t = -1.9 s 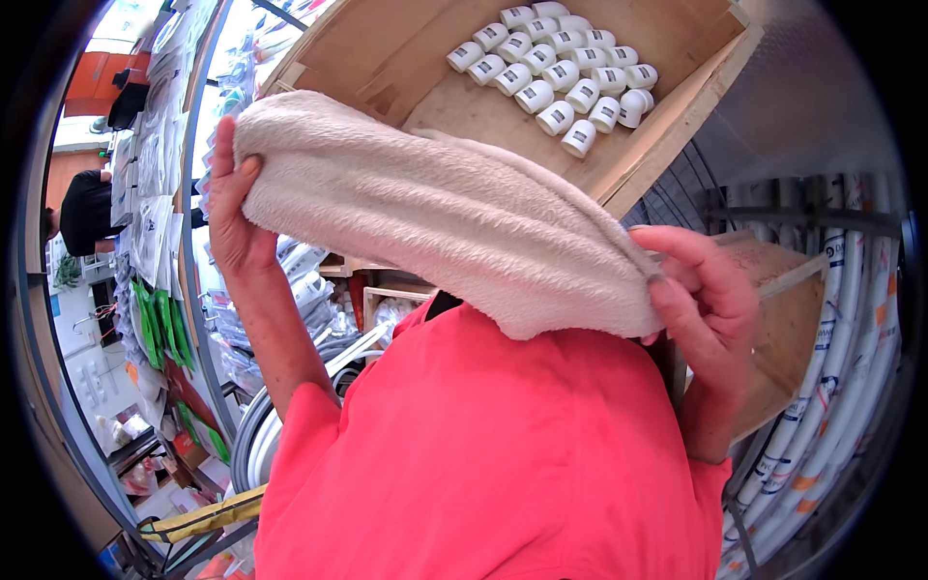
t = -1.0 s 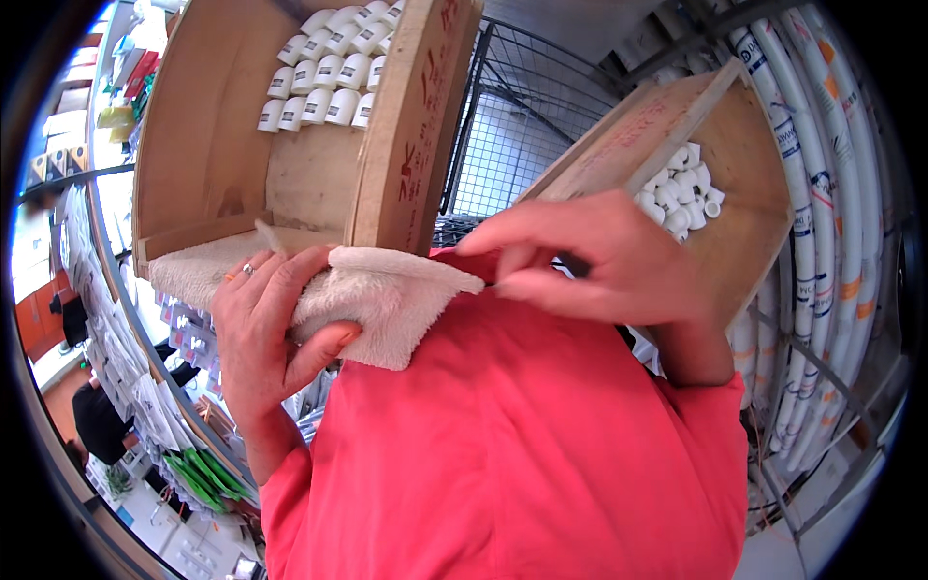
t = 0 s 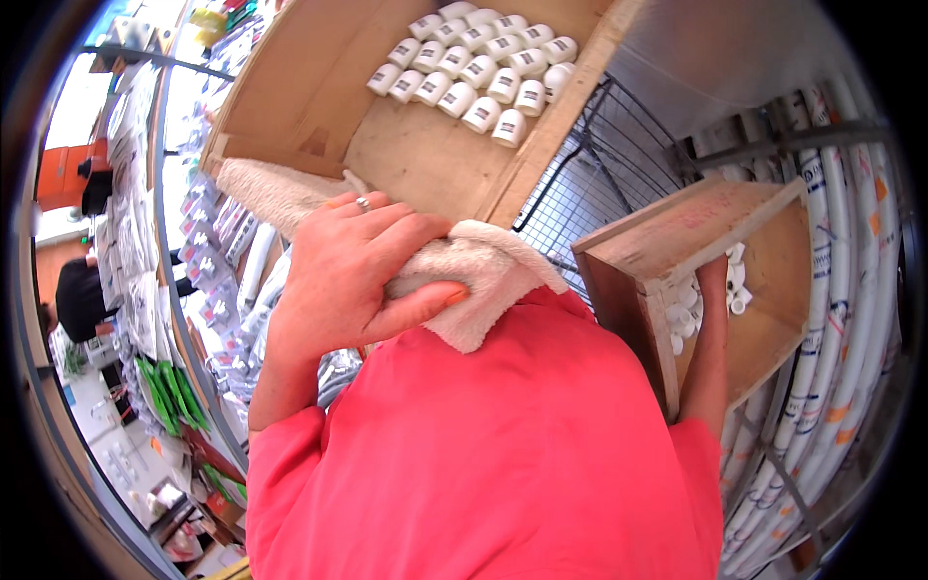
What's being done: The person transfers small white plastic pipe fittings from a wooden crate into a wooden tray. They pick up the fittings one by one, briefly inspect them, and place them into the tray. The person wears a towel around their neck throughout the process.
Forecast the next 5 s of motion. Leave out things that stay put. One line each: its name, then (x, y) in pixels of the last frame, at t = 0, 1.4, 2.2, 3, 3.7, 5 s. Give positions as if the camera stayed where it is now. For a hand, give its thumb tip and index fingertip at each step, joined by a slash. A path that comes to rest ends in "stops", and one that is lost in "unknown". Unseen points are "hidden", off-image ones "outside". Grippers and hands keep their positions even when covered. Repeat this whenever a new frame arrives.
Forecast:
white plastic elbow fitting: hidden (813, 251) (558, 41) (464, 170) (513, 163) hidden
left hand: (456, 295)/(439, 233) (413, 219)/(408, 140) (522, 106)/(534, 47) (478, 176)/(444, 170) (513, 194)/(485, 195) (475, 177)/(492, 170)
right hand: (698, 238)/(701, 227) (811, 259)/(823, 262) (572, 101)/(600, 26) (578, 67)/(562, 40) (590, 75)/(560, 47) (703, 249)/(714, 243)

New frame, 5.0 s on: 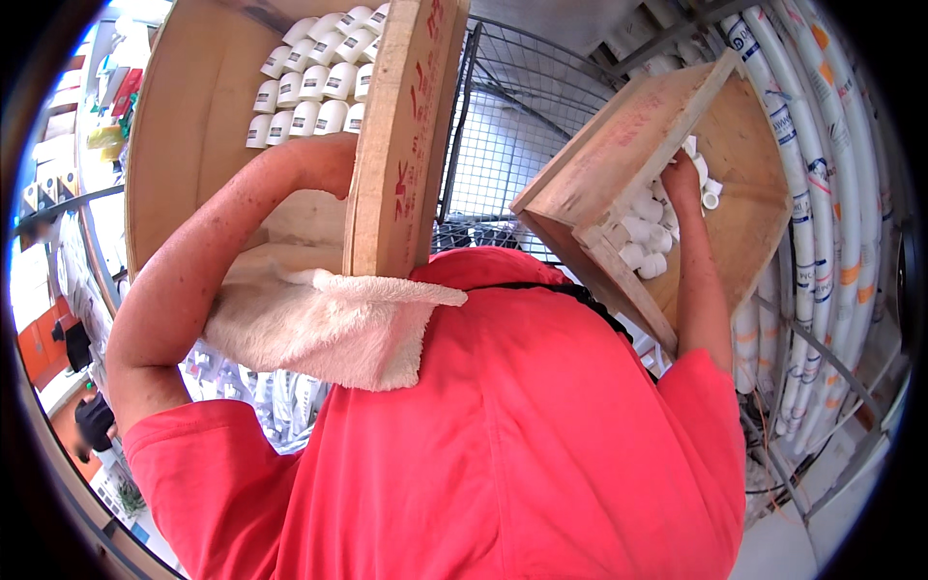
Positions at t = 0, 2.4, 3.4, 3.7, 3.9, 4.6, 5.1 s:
white plastic elbow fitting: hidden (312, 142) (365, 171) stops
left hand: (378, 188)/(395, 171) (357, 128)/(327, 127) (384, 179)/(366, 190) (380, 168)/(362, 182) (383, 170)/(368, 182) (350, 167)/(319, 179) (339, 153)/(313, 168)
right hand: (653, 154)/(663, 143) outside outside outside outside (772, 63)/(751, 32) (652, 172)/(664, 159)

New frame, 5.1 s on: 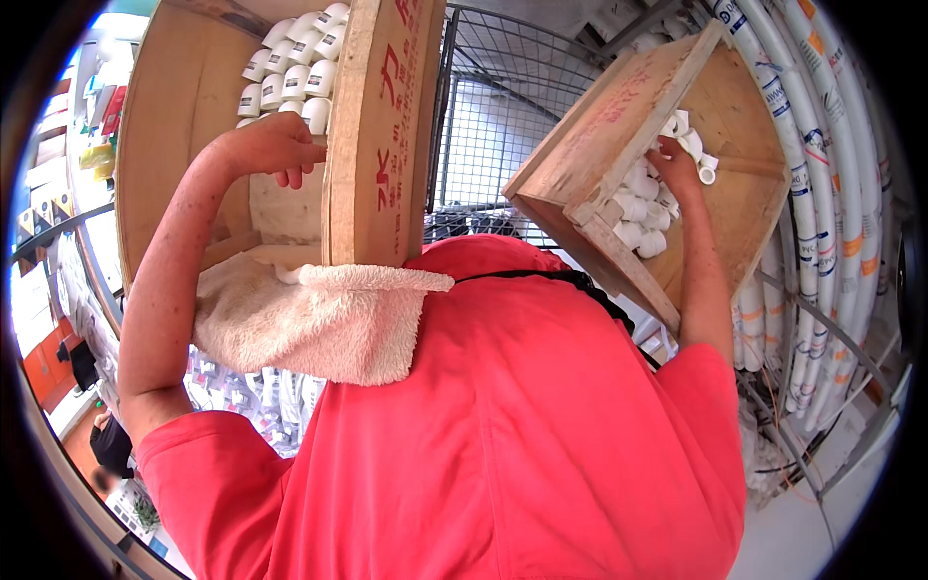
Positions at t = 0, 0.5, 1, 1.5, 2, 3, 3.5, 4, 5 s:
white plastic elbow fitting: hidden hidden (747, 78) outside outside (282, 124) (289, 152) (321, 171) (336, 147)
left hand: (325, 150)/(301, 166) (333, 114)/(301, 140) (348, 63)/(348, 57) (305, 69)/(339, 9) outside (220, 4)/(251, 29) (301, 139)/(275, 160) (329, 171)/(309, 182) (341, 162)/(328, 166)
right hand: (645, 149)/(658, 137) (647, 146)/(664, 127) (745, 90)/(763, 58) (375, 8)/outside outside (252, 48)/outside (271, 33)/outside (271, 29)/outside (264, 33)/outside

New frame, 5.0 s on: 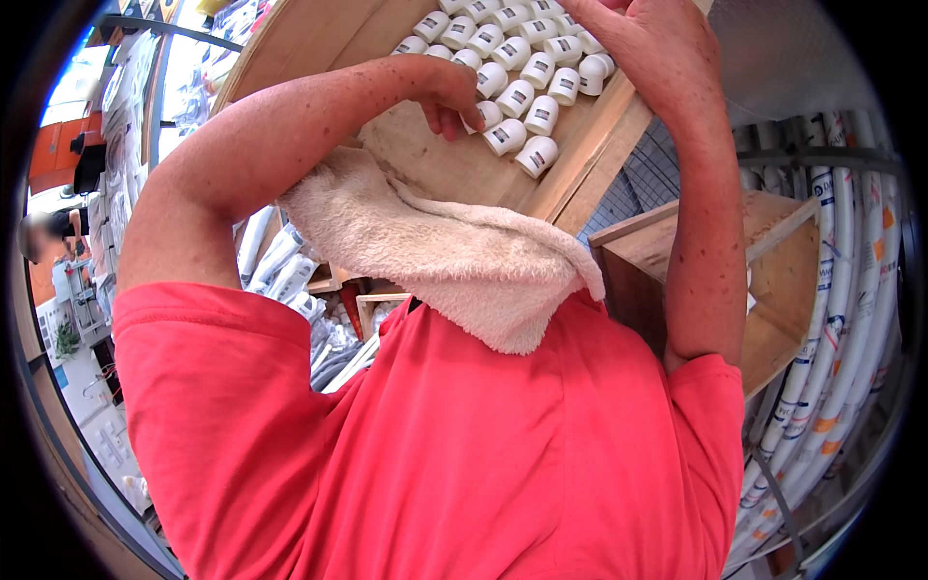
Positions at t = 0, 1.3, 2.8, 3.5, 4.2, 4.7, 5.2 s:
white plastic elbow fitting: hidden hidden (686, 41) (543, 23) (444, 92) (441, 108) (449, 111)
left hand: (479, 131)/(461, 127) (484, 50)/(444, 51) (633, 71)/(690, 1) (531, 24)/(512, 21) (438, 94)/(423, 79) (447, 116)/(430, 93) (434, 130)/(423, 125)
right hand: outside (718, 250)/(732, 252) (695, 71)/(700, 32) outside outside stops

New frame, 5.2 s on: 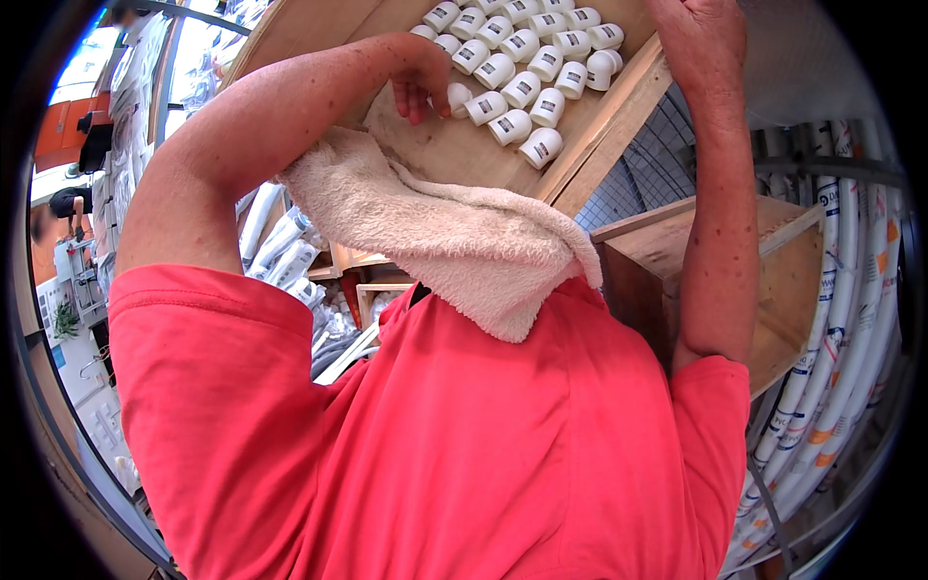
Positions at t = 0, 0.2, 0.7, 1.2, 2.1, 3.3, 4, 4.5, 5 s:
white plastic elbow fitting: hidden hidden hidden hidden hidden (800, 286) (724, 37) outside (497, 14)
left hand: (440, 119)/(430, 113) (453, 108)/(441, 102) (450, 100)/(449, 99) (451, 76)/(427, 66) (485, 6)/(462, 8) outside (606, 5)/outside outside (475, 29)/(466, 14)
right hand: outside outside outside outside (746, 239)/(747, 237) (801, 292)/(795, 291) (747, 71)/(750, 15) outside outside

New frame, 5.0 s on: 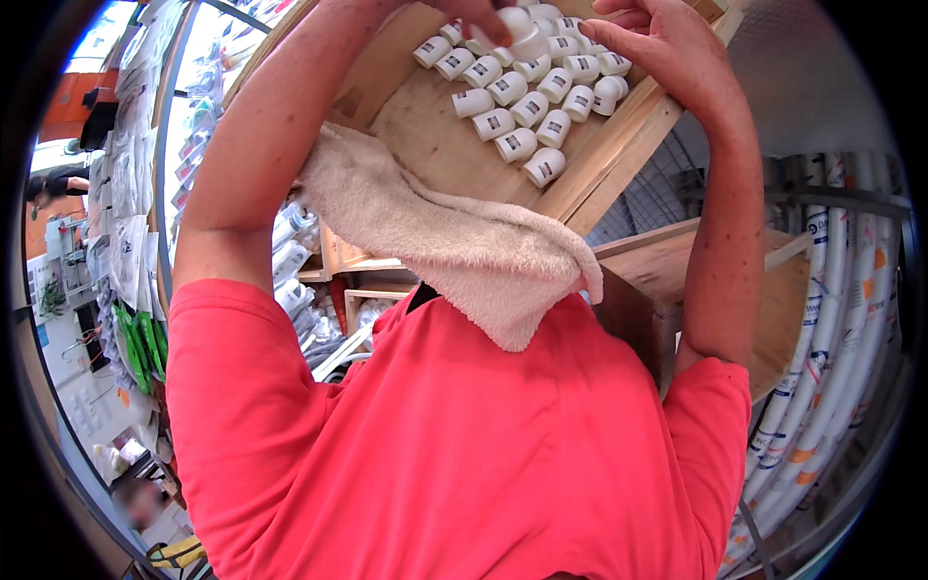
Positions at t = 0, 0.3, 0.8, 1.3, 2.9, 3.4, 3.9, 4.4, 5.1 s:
white plastic elbow fitting: (515, 33) (431, 72) (433, 105) (433, 97) stops
left hand: (493, 46)/(484, 30) (428, 84)/(409, 74) (428, 117)/(402, 105) (433, 108)/(406, 101) (458, 78)/(428, 92) (449, 76)/(428, 93) (427, 82)/(423, 96) (433, 46)/(404, 56) (473, 10)/(440, 19)

